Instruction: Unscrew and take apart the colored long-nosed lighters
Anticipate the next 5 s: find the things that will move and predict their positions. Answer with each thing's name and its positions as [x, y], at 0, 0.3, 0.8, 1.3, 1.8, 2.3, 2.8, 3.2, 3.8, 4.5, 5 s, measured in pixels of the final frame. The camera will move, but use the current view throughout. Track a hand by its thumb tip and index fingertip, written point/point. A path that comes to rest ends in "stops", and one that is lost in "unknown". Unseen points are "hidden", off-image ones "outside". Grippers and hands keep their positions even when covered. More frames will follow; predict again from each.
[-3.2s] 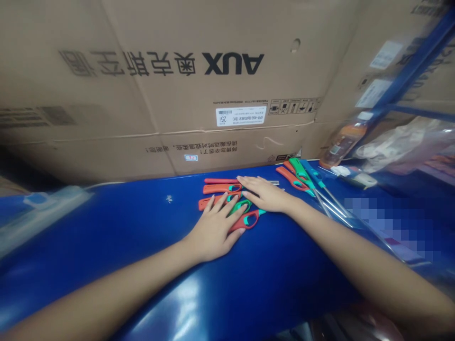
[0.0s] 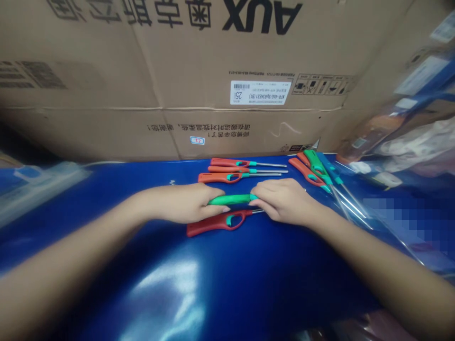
green long-nosed lighter: [230, 200] [211, 188] [227, 194] [225, 228] stops
orange long-nosed lighter: [224, 178] [224, 178] [225, 177] [230, 193] [233, 198] [213, 189] [230, 198] stops
orange long-nosed lighter: [230, 170] [230, 170] [230, 170] [230, 170] [230, 170] [230, 170] [230, 170] [234, 183] [229, 189] [228, 182] [226, 181]
red long-nosed lighter: [232, 163] [232, 163] [232, 163] [232, 163] [232, 163] [232, 163] [232, 163] [232, 163] [232, 163] [234, 165] [242, 164]
left hand: [228, 211]/[223, 215] [210, 201]/[208, 205] [216, 184]/[214, 176] [203, 196]/[213, 197] [224, 204]/[217, 204] [211, 200]/[202, 202] [222, 206]/[225, 190] [228, 196]/[231, 174] [227, 195]/[216, 198] [222, 188]/[228, 184] [216, 185]/[227, 183]
right hand: [252, 201]/[257, 202] [264, 190]/[268, 192] [268, 192]/[274, 197] [258, 197]/[255, 186] [251, 204]/[258, 201] [266, 195]/[274, 196] [268, 182]/[263, 171] [270, 185]/[265, 183] [265, 194]/[264, 197] [273, 173]/[268, 171] [274, 173]/[274, 170]

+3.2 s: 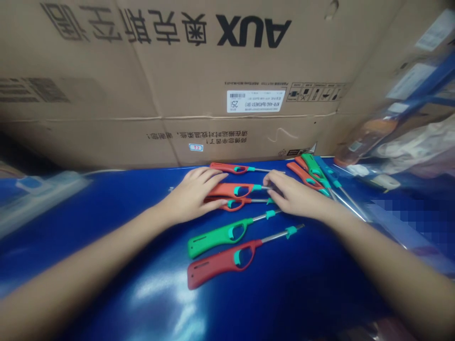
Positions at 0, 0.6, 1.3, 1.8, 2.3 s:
red long-nosed lighter: [232, 169] [232, 169] [232, 171] [241, 170] [238, 192]
left hand: [227, 203]/[229, 180] [226, 202]/[215, 205] [221, 194]/[227, 190] [215, 191]/[226, 190] [225, 197]/[229, 188]
right hand: [268, 190]/[264, 188] [263, 200]/[263, 202] [271, 178]/[266, 176] [272, 178]/[272, 175] [257, 198]/[253, 188]

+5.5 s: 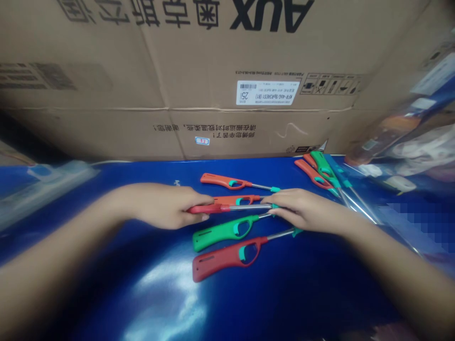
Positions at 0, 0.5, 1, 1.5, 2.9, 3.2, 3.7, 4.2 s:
red long-nosed lighter: [208, 208] [220, 200] [231, 204] [227, 214] [222, 200] [222, 199] [221, 203] [222, 205]
left hand: [202, 218]/[204, 224] [231, 210]/[225, 213] [245, 211]/[238, 220] [244, 219]/[235, 227] [236, 205]/[227, 214] [236, 205]/[223, 214] [235, 209]/[224, 218] [236, 211]/[224, 220]
right hand: [272, 213]/[263, 211] [274, 193]/[268, 184] [281, 204]/[269, 199] [275, 218]/[286, 223] [277, 200]/[273, 188] [282, 196]/[276, 188] [283, 204]/[273, 200] [287, 205]/[280, 202]

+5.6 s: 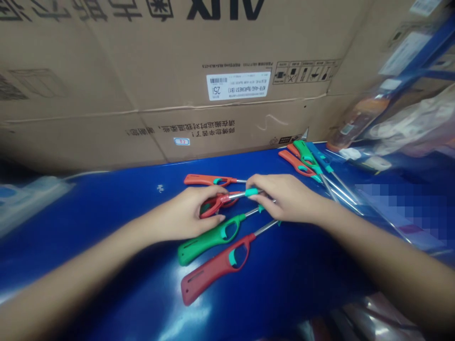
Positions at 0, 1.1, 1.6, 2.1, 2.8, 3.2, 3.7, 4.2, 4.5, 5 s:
dark red long-nosed lighter (casing): [225, 262] [225, 238] [220, 238] [210, 247] [199, 229] [180, 211] [196, 230] [194, 236] [185, 236] [179, 239]
red long-nosed lighter: [213, 204] [221, 165] stops
lighter inner mechanism with metal nozzle: hidden hidden hidden hidden hidden [228, 208] [230, 219] [233, 213] [236, 204] [233, 203]
left hand: [224, 220]/[231, 202] [230, 244]/[224, 234] [216, 236]/[219, 226] [219, 247]/[218, 235] [210, 234]/[212, 222] [192, 213]/[198, 205] [210, 239]/[201, 226] [197, 235]/[198, 230] [204, 233]/[196, 230] [204, 233]/[194, 232]
right hand: [253, 198]/[249, 193] [235, 253]/[237, 231] [234, 234]/[239, 219] [230, 244]/[235, 229] [223, 227]/[237, 215] [235, 211]/[234, 213] [233, 220]/[231, 221] [235, 214]/[236, 218] [238, 204]/[247, 211] [233, 207]/[244, 213]

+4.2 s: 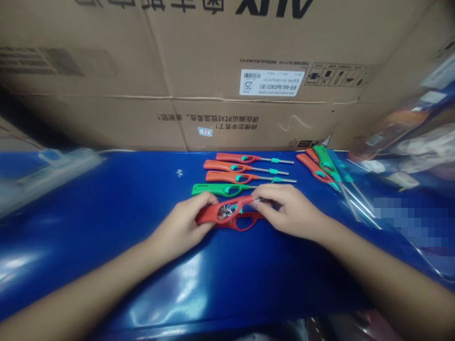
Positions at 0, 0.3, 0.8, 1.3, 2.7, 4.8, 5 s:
dark red long-nosed lighter (casing): [222, 211] [217, 207] [215, 208] [205, 200] [206, 203] [229, 218] [228, 222]
lighter inner mechanism with metal nozzle: [250, 203] [258, 193] [255, 191] [262, 176] [241, 218] [354, 160] [354, 158]
left hand: [214, 217]/[215, 213] [223, 215]/[215, 212] [223, 215]/[213, 213] [214, 208]/[202, 208] [241, 220]/[216, 226] [227, 227]/[231, 209] [226, 234]/[229, 211]
right hand: [252, 203]/[252, 208] [260, 192]/[266, 202] [257, 194]/[264, 202] [265, 180]/[275, 191] [233, 233]/[222, 213] [348, 162]/[351, 158] [344, 159]/[345, 155]

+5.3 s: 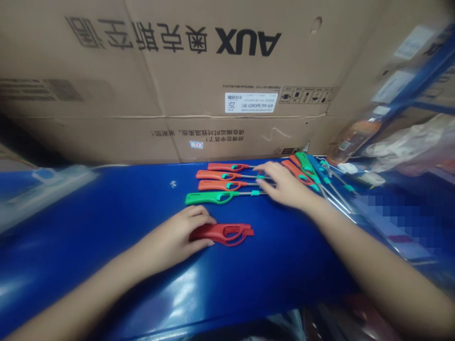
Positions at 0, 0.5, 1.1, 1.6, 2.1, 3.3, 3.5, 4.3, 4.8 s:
dark red long-nosed lighter (casing): [222, 233] [211, 223] [214, 222] [177, 216] [138, 178] [156, 167] [164, 164] stops
green long-nosed lighter: [215, 197] [232, 198] [231, 198] [239, 198] [239, 206] [236, 215] [238, 214] [231, 210] [226, 210]
red lighter casing half: [227, 239] [219, 230] hidden hidden hidden hidden hidden hidden hidden
left hand: [213, 239]/[219, 230] [207, 231]/[210, 220] [211, 233]/[216, 219] [164, 228]/[174, 219] [139, 186]/[135, 184] [181, 164]/[188, 164] [168, 159]/[175, 155] [218, 220]/[225, 198] [224, 218]/[226, 207]
right hand: [258, 180]/[253, 172] [261, 195]/[255, 194] [240, 207]/[242, 196] [247, 210]/[248, 198] [251, 218]/[250, 206] [250, 224]/[247, 213] [250, 224]/[247, 212] [241, 224]/[241, 212] [245, 217]/[252, 210]

